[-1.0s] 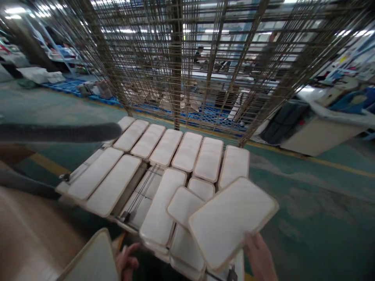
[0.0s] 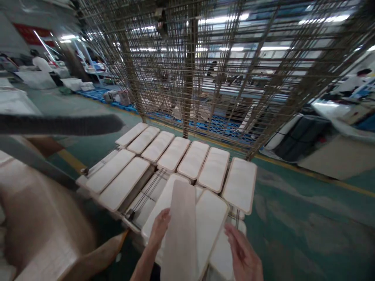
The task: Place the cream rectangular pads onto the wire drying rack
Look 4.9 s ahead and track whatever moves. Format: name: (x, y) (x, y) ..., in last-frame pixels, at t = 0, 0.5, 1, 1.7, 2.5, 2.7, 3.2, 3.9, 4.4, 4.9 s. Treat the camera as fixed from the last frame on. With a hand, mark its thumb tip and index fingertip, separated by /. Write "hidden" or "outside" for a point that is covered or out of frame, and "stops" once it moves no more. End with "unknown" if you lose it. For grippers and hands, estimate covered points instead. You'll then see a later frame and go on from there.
cream rectangular pad: (180, 232) (195, 209) hidden hidden hidden hidden hidden hidden hidden hidden
cream rectangular pad: (162, 205) (162, 205) (164, 206) (196, 215) (211, 209) (211, 209) (211, 209) (211, 209) (211, 209) hidden
cream rectangular pad: (240, 184) (240, 184) (240, 184) (240, 184) (264, 184) (210, 208) (202, 205) (189, 200) stops
cream rectangular pad: (214, 169) (214, 169) (214, 169) (214, 169) (214, 169) (214, 169) (214, 169) (213, 164) (231, 173) hidden
left hand: (176, 214)/(175, 212) (165, 198)/(173, 199) (158, 201)/(156, 199) (181, 204)/(185, 198) (187, 195)/(186, 187) (179, 192)/(179, 185) unknown

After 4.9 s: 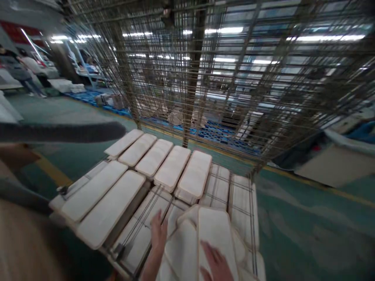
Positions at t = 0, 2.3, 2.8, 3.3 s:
cream rectangular pad: (95, 190) (95, 190) (95, 191) (79, 173)
left hand: (165, 217)/(161, 210) (74, 231)/(50, 238) (68, 215)/(66, 220) (60, 195)/(50, 189)

